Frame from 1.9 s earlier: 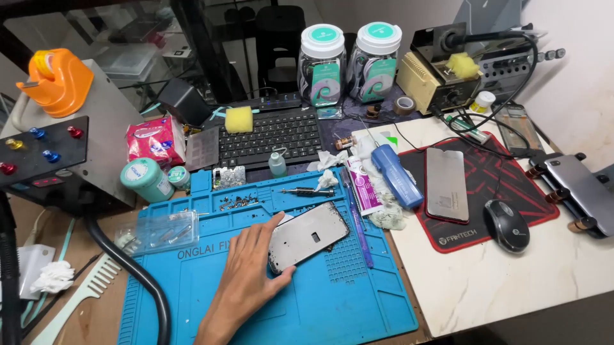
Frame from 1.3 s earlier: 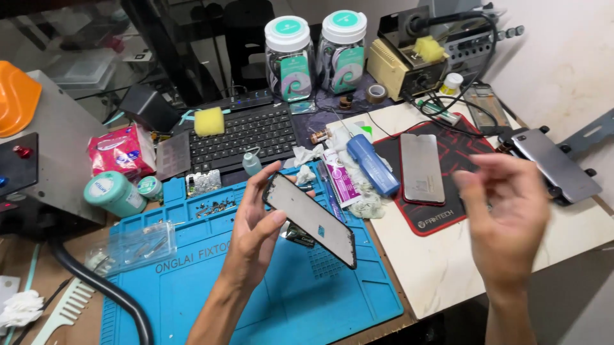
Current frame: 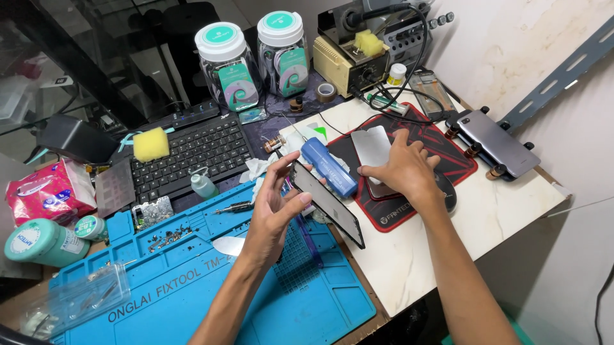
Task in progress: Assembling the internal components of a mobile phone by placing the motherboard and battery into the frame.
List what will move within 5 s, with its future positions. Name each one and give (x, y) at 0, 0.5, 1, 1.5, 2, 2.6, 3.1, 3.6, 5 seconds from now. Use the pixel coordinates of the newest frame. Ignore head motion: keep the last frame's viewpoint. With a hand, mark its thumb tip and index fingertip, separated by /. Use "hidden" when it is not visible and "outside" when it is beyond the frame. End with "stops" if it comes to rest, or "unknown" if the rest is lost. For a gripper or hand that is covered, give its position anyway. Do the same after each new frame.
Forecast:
black and silver phone midframe: (327, 204) (306, 204) (242, 223) (195, 231) (203, 236) (204, 239) (203, 241) (194, 242) (198, 233)
silver-backed phone display panel: (374, 158) (372, 156) (316, 151) (228, 196) (232, 228) (237, 236) (232, 235) (226, 230) (231, 224)
left hand: (306, 197)/(294, 153) (278, 194)/(270, 155) (214, 197)/(210, 166) (188, 197)/(172, 175) (209, 210)/(188, 179) (213, 214)/(190, 180) (207, 213)/(189, 180) (194, 210)/(184, 178) (209, 225)/(192, 178)
right hand: (357, 172)/(397, 138) (369, 156)/(381, 134) (331, 126)/(303, 137) (236, 198)/(233, 165) (229, 240)/(227, 193) (235, 244)/(235, 199) (228, 246)/(228, 197) (229, 250)/(229, 194) (233, 250)/(231, 197)

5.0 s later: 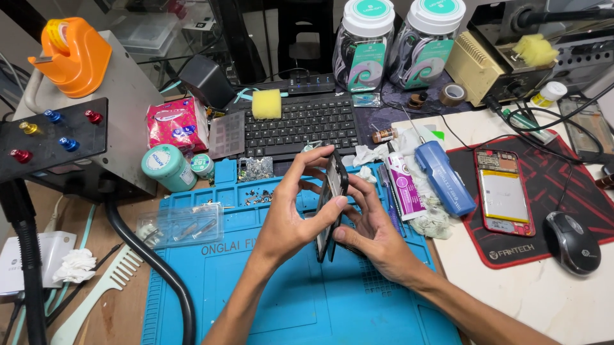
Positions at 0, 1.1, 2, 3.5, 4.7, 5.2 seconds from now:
black and silver phone midframe: (328, 204) (340, 209) (345, 233) (325, 158) (341, 224) (341, 230)
left hand: (346, 201)/(333, 148) (332, 179)/(313, 157) (340, 194)/(337, 195) (352, 183)/(346, 178) (302, 266)/(288, 216) unknown
right hand: (336, 230)/(343, 176) (344, 202)/(341, 168) (368, 184)/(361, 181) (354, 191)/(359, 184) (353, 206)/(347, 184) (350, 212)/(354, 184)

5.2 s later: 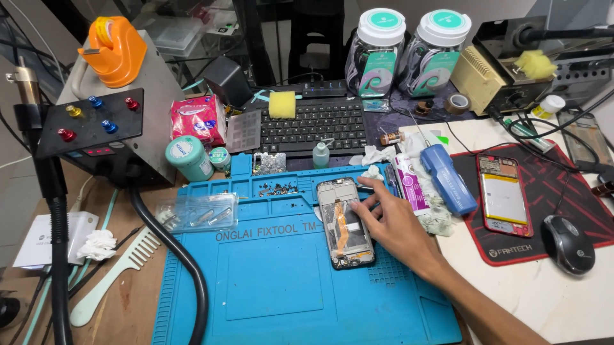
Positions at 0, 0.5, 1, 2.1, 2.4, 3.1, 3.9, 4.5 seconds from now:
gray smartphone: hidden outside outside outside outside outside (603, 201) (604, 207)
dark blue phone with clamps: hidden outside outside outside (594, 204) (560, 207) (544, 217) (374, 208)
right hand: (355, 205)/(359, 181) (383, 196)/(382, 177) outside outside (585, 235)/(611, 186) outside (591, 211)/(611, 186) (401, 218)/(395, 191)

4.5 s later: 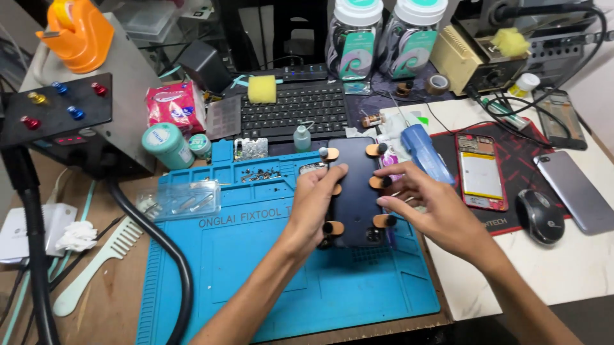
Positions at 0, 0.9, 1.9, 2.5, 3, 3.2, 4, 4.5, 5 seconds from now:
black and silver phone midframe: (309, 171) (309, 171) (309, 171) (309, 171) (309, 171) (309, 171) (309, 171) (325, 205) (314, 207)
red phone housing with battery: (481, 172) (481, 172) (481, 172) (478, 167) (475, 165) (482, 166) (374, 190) (364, 190) (357, 188)
dark blue phone with clamps: (355, 192) (258, 184) (253, 181) stops
phone motherboard: (475, 145) (475, 145) (475, 145) (475, 145) (472, 143) (479, 143) (367, 162) (358, 161) (352, 159)
left hand: (349, 166)/(353, 179) (249, 167)/(239, 170) (403, 180)/(403, 175) (449, 187)/(445, 184) (442, 185)/(438, 180) (412, 169)/(407, 166) (305, 170)/(313, 157) (301, 170)/(318, 152) (313, 183)/(315, 176)
right hand: (382, 202)/(376, 175) (278, 180)/(278, 170) (468, 161)/(487, 148) (459, 183)/(507, 154) (445, 177)/(493, 146) (452, 176)/(497, 147) (354, 211)/(380, 155) (357, 189)/(373, 159) (363, 190)/(364, 160)

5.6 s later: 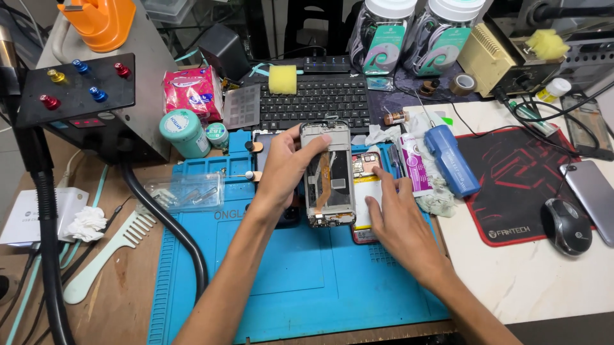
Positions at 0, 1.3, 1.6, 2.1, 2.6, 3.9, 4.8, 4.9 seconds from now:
black and silver phone midframe: (328, 174) (328, 171) (327, 172) (335, 174) (341, 175) (352, 185) stops
red phone housing with battery: (367, 197) (379, 186) stops
phone motherboard: (364, 166) (364, 166) (363, 167) (378, 151) (387, 134) (358, 159) stops
left hand: (333, 139)/(332, 131) (328, 143)/(329, 133) (328, 144)/(327, 137) (330, 144)/(335, 135) (342, 161)/(332, 132) (358, 177)/(354, 141) (353, 161)/(363, 148) (354, 159)/(363, 148)
right hand: (371, 199)/(373, 170) (355, 179)/(359, 159) (360, 181)/(364, 163) (379, 150)/(378, 144) (389, 146)/(389, 129) (375, 153)/(370, 131) (374, 152)/(379, 138) (379, 145)/(382, 136)

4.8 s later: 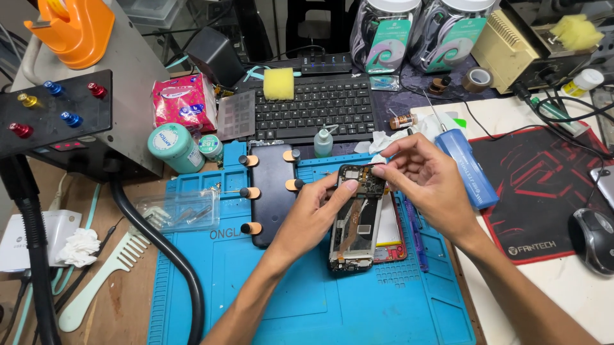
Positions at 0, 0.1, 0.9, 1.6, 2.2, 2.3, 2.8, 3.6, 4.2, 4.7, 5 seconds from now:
black and silver phone midframe: (356, 218) (356, 218) (349, 215) (338, 207) (342, 211) (342, 211) (340, 223) (338, 240) stops
phone motherboard: (362, 179) (359, 178) (352, 174) (336, 167) (344, 170) (344, 170) (355, 182) (363, 208) (365, 208) stops
small phone camera module: hidden hidden hidden hidden hidden hidden (377, 160) (356, 190) stops
left hand: (354, 181)/(366, 164) (355, 180)/(365, 164) (357, 185)/(360, 173) (338, 175)/(339, 169) (347, 178)/(347, 160) (346, 179)/(346, 160) (353, 189)/(354, 171) (358, 203)/(366, 190) (360, 200)/(367, 199) stops
right hand: (378, 169)/(384, 152) (383, 161)/(386, 150) (375, 179)/(372, 172) (386, 161)/(382, 154) (377, 177)/(375, 169) (377, 179)/(376, 171) (384, 160)/(379, 156) (366, 197)/(359, 192) (367, 189)/(356, 173) (365, 190)/(354, 187) (365, 190)/(356, 188)

